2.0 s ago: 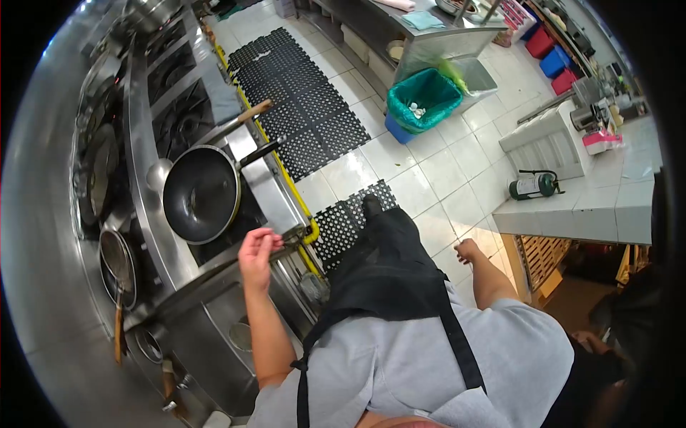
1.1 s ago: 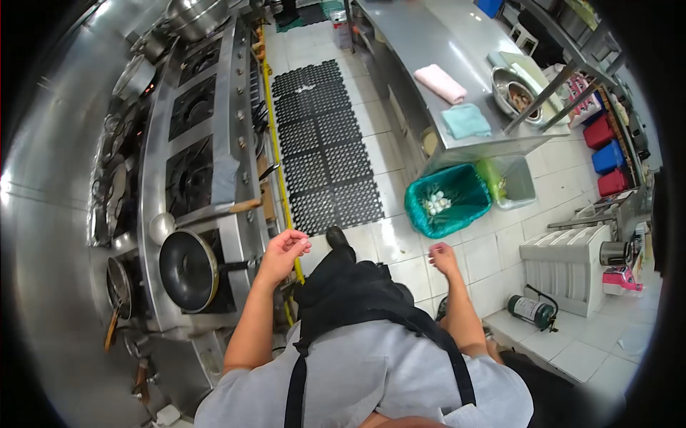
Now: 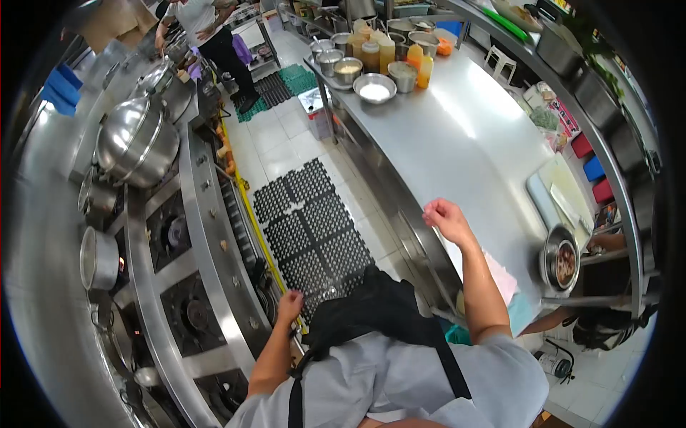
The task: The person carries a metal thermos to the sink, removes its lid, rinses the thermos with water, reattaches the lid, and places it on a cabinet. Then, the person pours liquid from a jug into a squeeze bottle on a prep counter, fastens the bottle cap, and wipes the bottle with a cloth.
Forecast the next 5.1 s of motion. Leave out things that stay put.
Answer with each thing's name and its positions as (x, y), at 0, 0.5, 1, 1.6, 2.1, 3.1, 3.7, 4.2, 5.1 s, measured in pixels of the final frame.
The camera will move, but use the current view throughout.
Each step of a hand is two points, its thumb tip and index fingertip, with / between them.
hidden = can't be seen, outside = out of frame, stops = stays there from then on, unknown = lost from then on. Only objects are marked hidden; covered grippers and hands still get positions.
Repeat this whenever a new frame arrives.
squeeze bottle of dark sauce: (371, 59) (371, 59) (368, 57) (392, 89) (427, 138) (453, 162) (449, 166) (457, 161) (435, 141)
translucent squeeze bottle cap: (371, 47) (371, 47) (370, 47) (404, 74) (433, 128) (461, 149) (459, 158) (469, 153) (442, 125)
left hand: (301, 292)/(300, 294) (277, 285)/(279, 287) (231, 165)/(232, 168) (361, 106)/(368, 90) (432, 150)/(431, 123) (443, 160)/(453, 146) (433, 158)/(444, 146) (436, 153)/(450, 148) (426, 156)/(444, 142)
right hand: (428, 209)/(426, 210) (365, 57)/(374, 55) (362, 50)/(377, 40) (391, 77)/(411, 69) (416, 121)/(442, 126) (452, 154)/(464, 147) (448, 162)/(457, 167) (466, 162)/(474, 147) (434, 128)/(450, 117)

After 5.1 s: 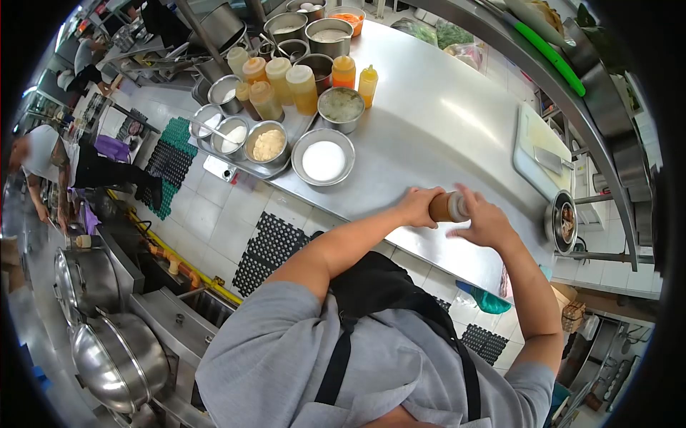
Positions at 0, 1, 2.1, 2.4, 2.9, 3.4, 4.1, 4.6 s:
left hand: (435, 227)/(445, 195) (436, 225)/(442, 191) (255, 293)/(246, 287) (242, 303)/(240, 305) (203, 259)/(203, 259) (174, 259)/(176, 264) (137, 195)/(138, 199) (125, 179)/(126, 182)
right hand: (452, 219)/(463, 190) (453, 220)/(450, 192) (470, 221)/(498, 206) (380, 246)/(416, 234) (190, 229)/(183, 202) (140, 159)/(138, 146) (124, 112)/(125, 106) (112, 90)/(115, 89)

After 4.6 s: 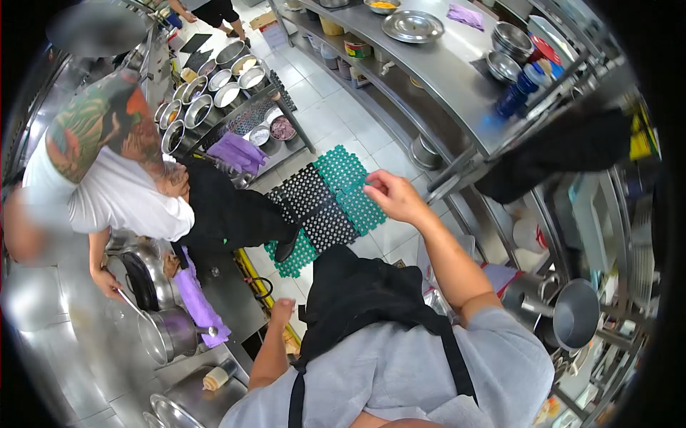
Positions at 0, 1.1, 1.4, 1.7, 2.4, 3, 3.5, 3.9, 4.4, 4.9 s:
large sauce jug with yellow label: hidden (339, 66) (339, 66) (336, 65) (330, 93) (323, 110) (296, 199) (313, 297) (336, 361) (379, 421)
red jug cap: hidden hidden hidden hidden (341, 80) (317, 122) (306, 212) (320, 308) (346, 377) (392, 427)
left hand: (294, 297)/(293, 298) (300, 202)/(300, 208) (306, 188)/(308, 193) (312, 197)/(316, 204) (313, 191)/(317, 197) (318, 205)/(321, 211) (315, 251)/(312, 261) (318, 305)/(301, 318) (343, 380)/(352, 391) outside
right hand: (368, 189)/(371, 181) (331, 75)/(336, 77) (331, 63)/(341, 64) (333, 55)/(335, 60) (333, 78)/(333, 86) (316, 114)/(322, 113) (306, 203)/(300, 198) (324, 295)/(316, 298) (346, 362)/(339, 360) (389, 423)/(384, 422)

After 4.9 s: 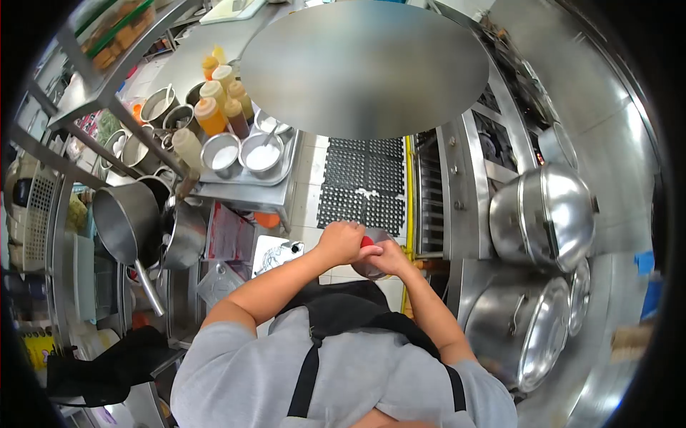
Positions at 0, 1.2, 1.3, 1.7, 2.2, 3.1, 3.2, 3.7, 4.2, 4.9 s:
large sauce jug with yellow label: (373, 255) (366, 60) (364, 51) (346, 17) (326, 1) outside outside outside stops
red jug cap: (366, 243) (322, 59) (314, 54) (297, 56) stops
left hand: (372, 251)/(361, 232) (330, 53)/(319, 50) (322, 48)/(311, 46) (307, 47)/(292, 44) (356, 131)/(351, 141) (365, 141)/(366, 144) (370, 142)/(372, 143) stops
right hand: (362, 254)/(369, 251) (357, 48)/(362, 52) (354, 40)/(359, 44) (330, 12)/(334, 14) (309, 4)/(310, 4) (304, 6)/(298, 3) stops

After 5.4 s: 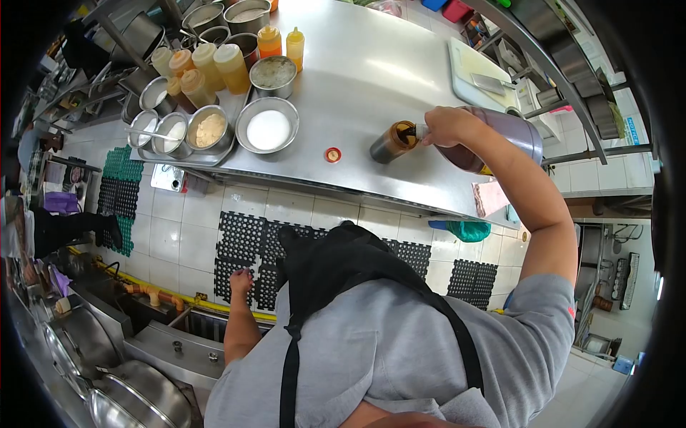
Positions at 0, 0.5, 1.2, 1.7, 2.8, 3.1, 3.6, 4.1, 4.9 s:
squeeze bottle of dark sauce: (392, 142) (392, 142) (392, 142) (392, 142) (392, 142) (391, 138) (378, 153) (376, 154) (372, 155)
translucent squeeze bottle cap: (434, 130) (434, 130) (434, 130) (434, 130) (434, 130) (434, 130) (426, 124) (415, 124) (402, 158)
large sauce jug with yellow label: (488, 139) (488, 138) (489, 135) (488, 136) (476, 150) (487, 150) stops
left hand: (248, 266)/(247, 267) (246, 265)/(247, 267) (245, 266)/(246, 269) (247, 265)/(246, 268) (376, 175)/(355, 134) (415, 154)/(397, 112) (397, 167)/(379, 143) (394, 171)/(375, 145) (393, 173)/(373, 144)
right hand: (428, 142)/(437, 129) (428, 142)/(437, 128) (426, 141)/(436, 128) (428, 140)/(437, 129) (505, 133)/(499, 146) (508, 158)/(518, 157) (412, 122)/(437, 107) (404, 122)/(419, 106) (408, 161)/(399, 137)

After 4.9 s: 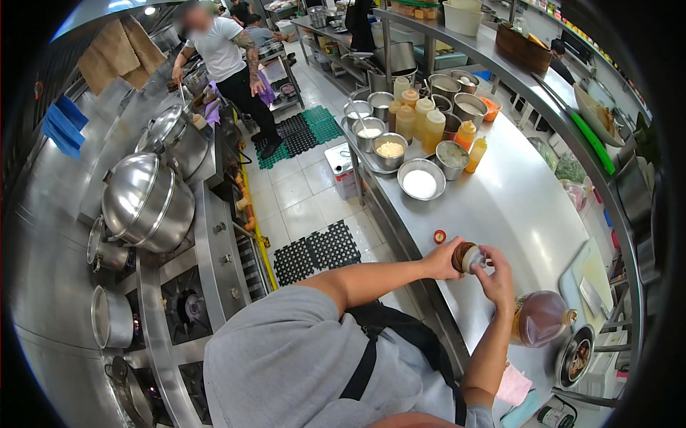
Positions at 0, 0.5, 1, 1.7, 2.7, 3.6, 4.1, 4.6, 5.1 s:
left hand: (461, 274)/(467, 243) (461, 273)/(466, 242) (460, 273)/(465, 243) (464, 273)/(469, 244) (459, 277)/(471, 248) (465, 282)/(480, 257) (461, 283)/(479, 256) (469, 281)/(474, 254) (470, 280)/(476, 252)
right hand: (476, 266)/(484, 245) (465, 266)/(471, 237) (460, 263)/(469, 239) (463, 262)/(471, 242) (460, 264)/(480, 254) (464, 269)/(488, 253) (463, 268)/(486, 250) (461, 261)/(483, 255) (460, 268)/(481, 252)

